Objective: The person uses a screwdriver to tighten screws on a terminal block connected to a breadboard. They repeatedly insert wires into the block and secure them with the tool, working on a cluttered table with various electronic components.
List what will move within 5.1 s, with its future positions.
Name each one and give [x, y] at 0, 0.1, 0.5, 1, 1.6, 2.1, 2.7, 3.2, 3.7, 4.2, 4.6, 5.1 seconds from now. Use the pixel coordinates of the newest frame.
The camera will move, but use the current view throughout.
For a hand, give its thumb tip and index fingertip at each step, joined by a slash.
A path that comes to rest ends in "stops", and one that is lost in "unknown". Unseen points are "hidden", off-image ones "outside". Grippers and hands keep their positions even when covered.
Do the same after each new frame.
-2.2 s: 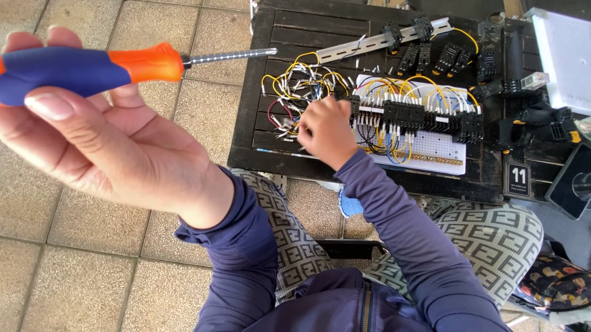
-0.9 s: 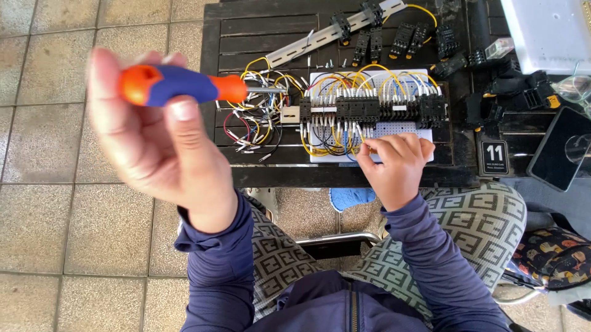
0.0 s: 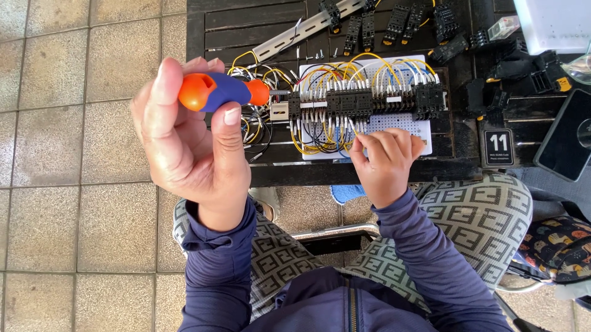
orange and blue screwdriver: [238, 93] [238, 94] [245, 95] [249, 95] [320, 89] [340, 88] [362, 76] [361, 88] [373, 82] [361, 81] [382, 73] [381, 80]
left hand: [225, 108]/[168, 69] [225, 109]/[169, 71] [232, 110]/[178, 73] [240, 111]/[187, 72] [320, 93]/[302, 62] [341, 90]/[332, 61] [372, 77]/[378, 49] [368, 88]/[383, 56] [367, 81]/[397, 55] [363, 83]/[384, 54] [380, 81]/[405, 42] [382, 86]/[406, 44]
right hand: [359, 136]/[360, 140] [355, 138]/[356, 141] [354, 140]/[356, 140] [355, 135]/[355, 143] [352, 134]/[351, 141] [350, 135]/[351, 140] [351, 135]/[351, 137] [350, 135]/[350, 136] [359, 142]/[361, 132] [379, 137]/[377, 134] [388, 118]/[406, 103] [377, 121]/[379, 115]

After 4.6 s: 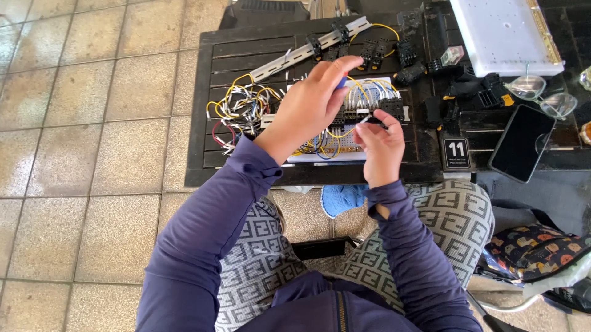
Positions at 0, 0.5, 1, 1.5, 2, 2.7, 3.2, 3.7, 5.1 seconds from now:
orange and blue screwdriver: [342, 83] [340, 87] [345, 85] [355, 92] stops
short yellow wire with white ends: [340, 136] [338, 141] [337, 146] [337, 152] [337, 153] [337, 153] [337, 153] [336, 152] hidden
left hand: [341, 90]/[356, 60] [342, 93]/[354, 60] [350, 88]/[357, 58] [359, 96]/[369, 67] stops
right hand: [358, 126]/[374, 114] [350, 129]/[353, 124] [354, 132]/[349, 133] [353, 134]/[353, 144] [354, 132]/[356, 144] [353, 133]/[356, 144] [353, 133]/[355, 142] [354, 130]/[355, 139] [352, 133]/[354, 135]

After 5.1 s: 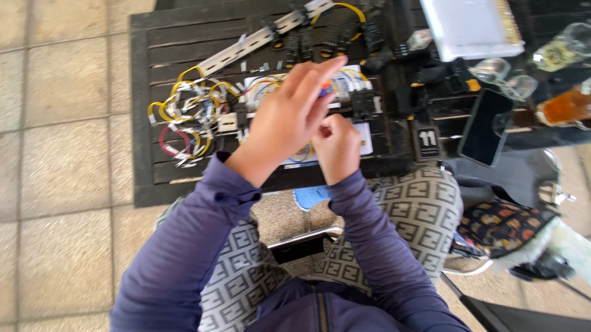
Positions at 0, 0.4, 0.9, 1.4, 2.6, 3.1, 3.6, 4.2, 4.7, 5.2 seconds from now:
orange and blue screwdriver: [325, 90] [324, 89] [321, 88] [323, 89] [323, 104] [326, 94] [324, 97] stops
left hand: [327, 95]/[341, 62] [330, 96]/[339, 62] [327, 91]/[336, 58] [317, 93]/[338, 53] [347, 95]/[344, 60] [331, 88]/[343, 53] [339, 87]/[333, 75] [334, 88]/[333, 61] stops

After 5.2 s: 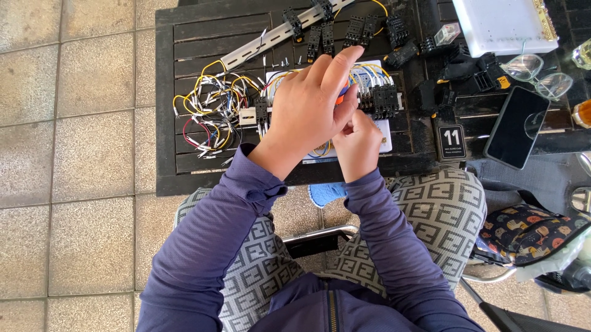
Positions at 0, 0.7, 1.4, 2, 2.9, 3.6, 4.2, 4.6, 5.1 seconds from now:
orange and blue screwdriver: [343, 92] [345, 95] [347, 83] [341, 71] [352, 75] [350, 83] [352, 77] [351, 78] [331, 71]
short yellow wire with white ends: [323, 149] [332, 143] [341, 137] [339, 137] [333, 142] [345, 123] stops
left hand: [353, 85]/[357, 51] [355, 86]/[362, 54] [364, 85]/[364, 57] [338, 75]/[353, 37] [343, 79]/[365, 47] [359, 80]/[367, 55] [348, 79]/[368, 50] [347, 79]/[363, 51] [332, 76]/[343, 38]
right hand: [342, 122]/[349, 136] [342, 121]/[345, 132] [342, 122]/[345, 118] [340, 121]/[347, 114] [341, 122]/[345, 112] [327, 134]/[342, 118] [329, 138]/[331, 137] [307, 157]/[314, 146] [303, 176]/[313, 139]

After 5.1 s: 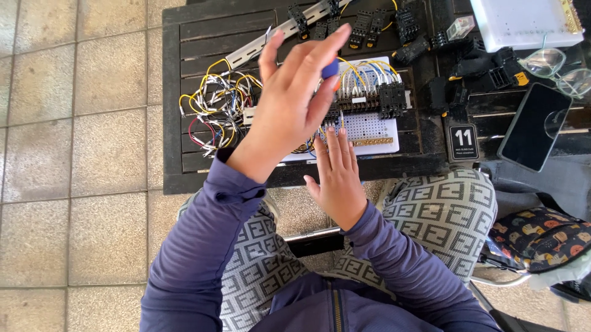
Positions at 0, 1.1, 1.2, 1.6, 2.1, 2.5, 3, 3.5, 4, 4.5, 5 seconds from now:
orange and blue screwdriver: [331, 70] [327, 91] [323, 87] [318, 92] [321, 86] [314, 79] [315, 83] [330, 89] [334, 86] [325, 81] [325, 82]
left hand: [332, 75]/[341, 35] [347, 93]/[331, 74] [336, 90]/[336, 47] [332, 89]/[318, 71] [321, 91]/[336, 34] [320, 85]/[322, 46] [322, 92]/[325, 56] [340, 90]/[340, 39] [358, 77]/[342, 59] [330, 89]/[336, 52] [334, 83]/[334, 69]

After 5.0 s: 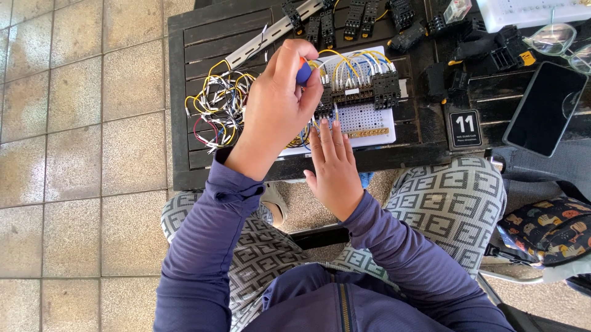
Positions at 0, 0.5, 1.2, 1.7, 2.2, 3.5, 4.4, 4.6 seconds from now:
orange and blue screwdriver: [304, 74] [318, 81] [313, 81] [314, 76] [307, 76] [316, 73] [153, 98] [160, 102]
left hand: [313, 74]/[310, 61] [332, 72]/[327, 56] [335, 70]/[319, 44] [323, 78]/[311, 18] [318, 82]/[315, 34] [332, 66]/[321, 48] [164, 107]/[161, 108] [171, 110]/[167, 106]
right hand: [305, 171]/[311, 131] [306, 171]/[312, 130] [306, 170]/[312, 130] [307, 170]/[312, 131] [306, 171]/[311, 130] [308, 171]/[313, 130] [241, 162]/[236, 158] [233, 159]/[230, 158]

